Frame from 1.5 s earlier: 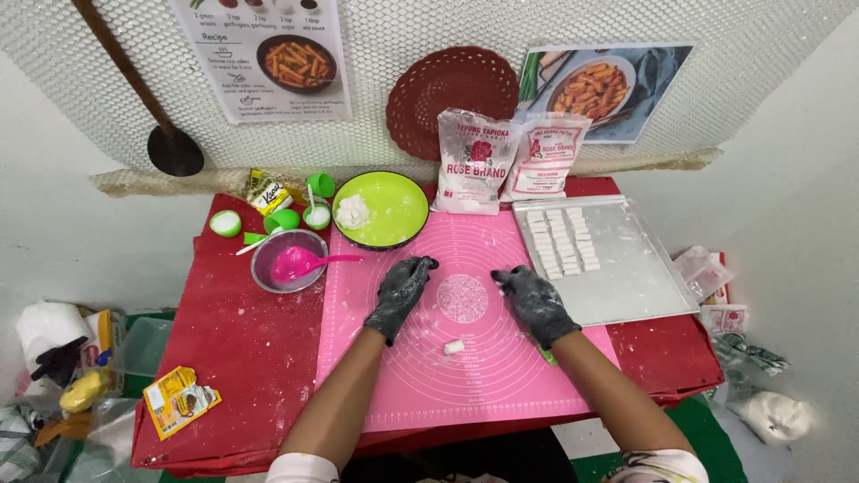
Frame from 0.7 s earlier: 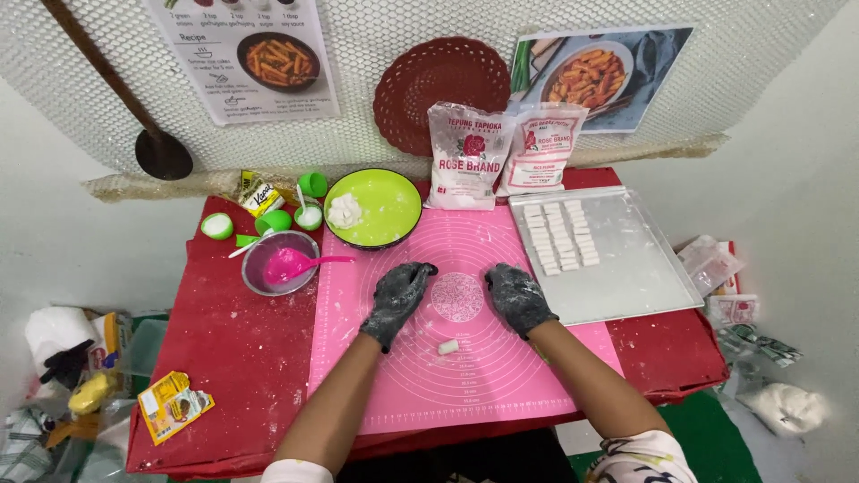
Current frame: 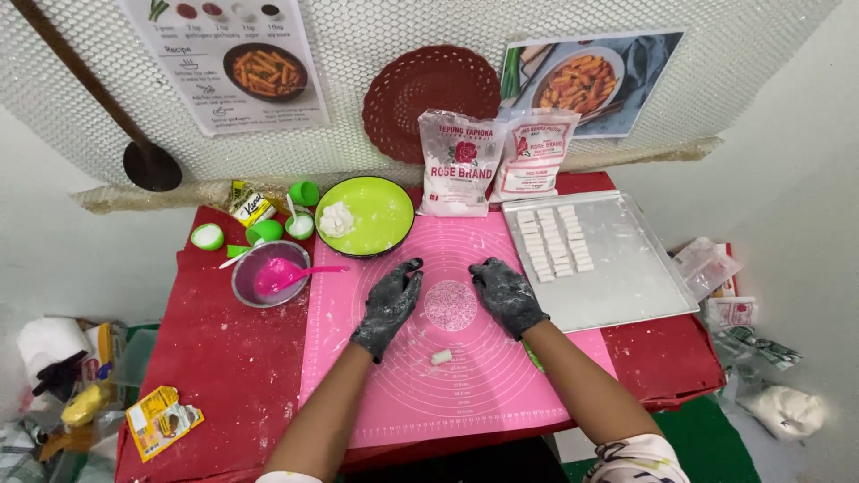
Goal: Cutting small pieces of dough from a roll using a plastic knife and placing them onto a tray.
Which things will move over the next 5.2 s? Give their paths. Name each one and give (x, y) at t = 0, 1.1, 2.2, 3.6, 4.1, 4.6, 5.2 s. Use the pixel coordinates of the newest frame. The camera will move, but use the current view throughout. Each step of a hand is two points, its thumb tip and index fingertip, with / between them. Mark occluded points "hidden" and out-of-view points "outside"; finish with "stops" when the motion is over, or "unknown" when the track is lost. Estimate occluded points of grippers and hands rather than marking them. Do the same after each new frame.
right hand: (472, 277)/(466, 270) (457, 290)/(451, 284) (415, 327)/(412, 316) (515, 226)/(506, 217) (512, 211)/(508, 218) (507, 213)/(510, 218) (512, 222)/(512, 218)

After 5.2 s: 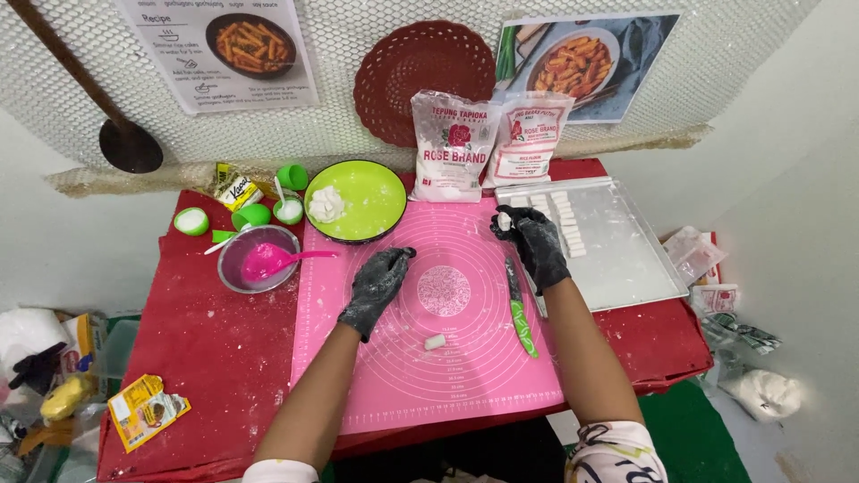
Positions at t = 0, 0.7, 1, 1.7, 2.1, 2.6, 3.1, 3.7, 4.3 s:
small white dough lump: (503, 221) (508, 229) (519, 236) hidden hidden hidden (496, 233) (497, 226) (499, 260)
right hand: (507, 206)/(506, 203) (505, 215)/(492, 215) (514, 206)/(501, 210) (543, 202)/(527, 229) (540, 206)/(526, 233) (521, 203)/(517, 224) (496, 217)/(493, 215) (496, 213)/(497, 196) (499, 236)/(496, 228)

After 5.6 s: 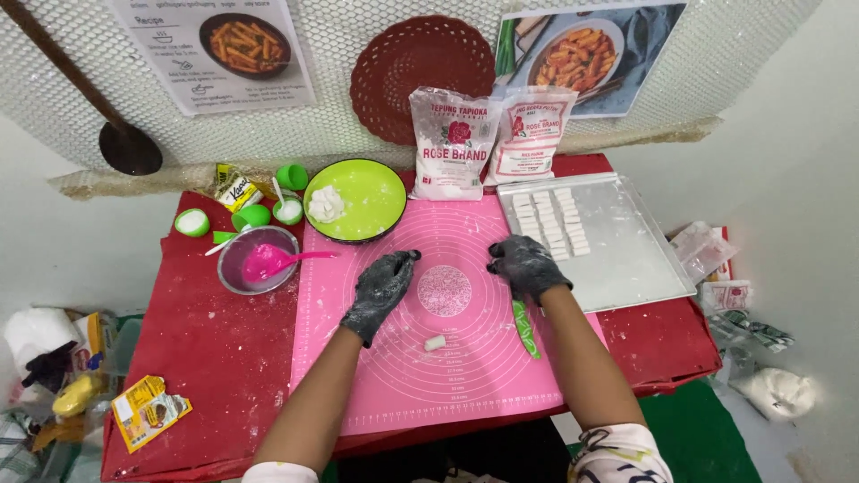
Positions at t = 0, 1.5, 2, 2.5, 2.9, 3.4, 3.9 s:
right hand: (490, 262)/(487, 256) (494, 233)/(481, 228) (486, 234)/(473, 233) (490, 249)/(475, 243) (486, 249)/(471, 247) (492, 243)/(474, 234) (486, 254)/(472, 242)

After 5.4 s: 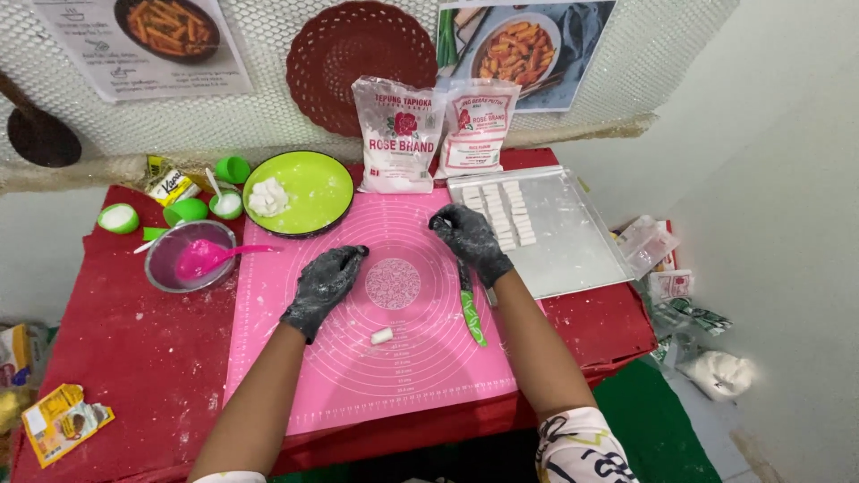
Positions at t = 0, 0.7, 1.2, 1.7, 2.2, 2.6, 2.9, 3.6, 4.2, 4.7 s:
small white dough lump: (447, 224) (440, 228) (435, 231) (425, 235) stops
left hand: (360, 255)/(359, 250) (360, 254)/(361, 246) (362, 254)/(365, 248) (365, 255)/(366, 250) (365, 257)/(366, 251) (358, 254)/(362, 242) (359, 253)/(363, 242) (356, 250)/(363, 240) (351, 253)/(357, 241) (349, 250)/(343, 231)
right hand: (432, 223)/(430, 216) (438, 225)/(428, 223) (443, 231)/(422, 222) (443, 226)/(421, 216) (434, 226)/(423, 217) (414, 251)/(388, 234) (378, 351)/(377, 325) (407, 275)/(389, 252) (382, 249)/(377, 215) (344, 226)/(358, 194)

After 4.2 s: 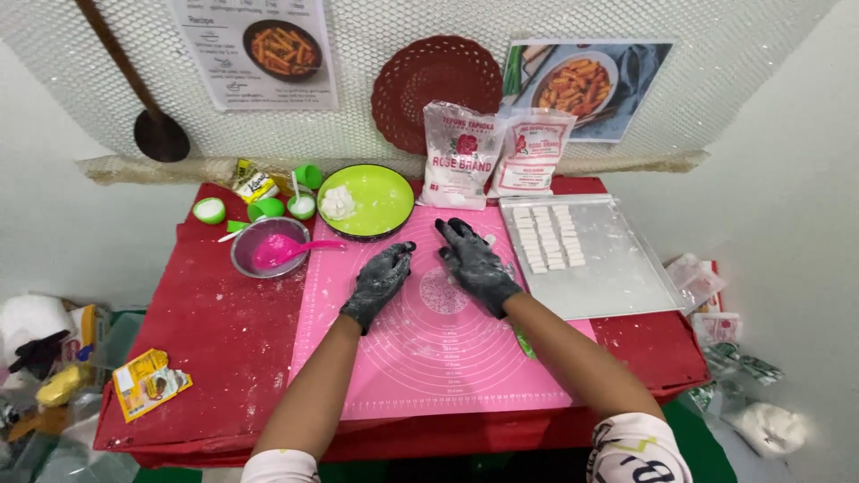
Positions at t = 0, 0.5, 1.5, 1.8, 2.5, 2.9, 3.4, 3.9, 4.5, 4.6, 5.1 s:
left hand: (408, 256)/(413, 246) (407, 253)/(400, 237) (413, 258)/(411, 237) (406, 267)/(395, 239) stops
right hand: (439, 253)/(435, 222) (403, 231)/(416, 204) (429, 291)/(425, 253) (400, 245)/(409, 209) (437, 298)/(436, 256) (400, 247)/(407, 207) (420, 294)/(426, 249) (434, 303)/(432, 258) (396, 244)/(401, 210) (400, 255)/(405, 220) (457, 302)/(453, 267)

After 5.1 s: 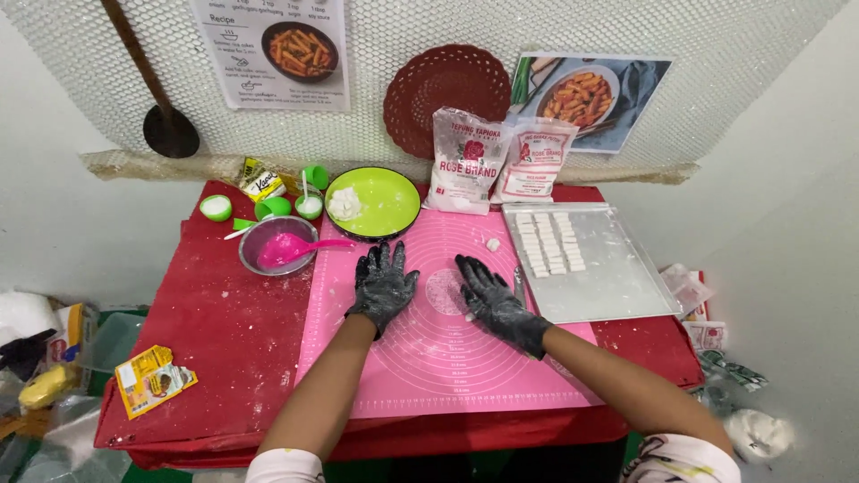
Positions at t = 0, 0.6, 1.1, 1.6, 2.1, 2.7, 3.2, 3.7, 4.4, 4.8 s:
left hand: (414, 273)/(399, 246) (417, 276)/(401, 246) (415, 275)/(399, 246) (416, 275)/(400, 247) (417, 274)/(400, 247) (417, 276)/(401, 247) (416, 276)/(398, 246) (449, 288)/(448, 277) (461, 295)/(459, 284) (460, 297)/(453, 292)
right hand: (461, 305)/(456, 270) (413, 245)/(422, 212) (430, 288)/(431, 251) (417, 263)/(426, 230) (416, 262)/(421, 229) (427, 293)/(429, 253) (436, 229)/(441, 202) (470, 299)/(456, 275) (469, 295)/(461, 283) (464, 295)/(458, 286)

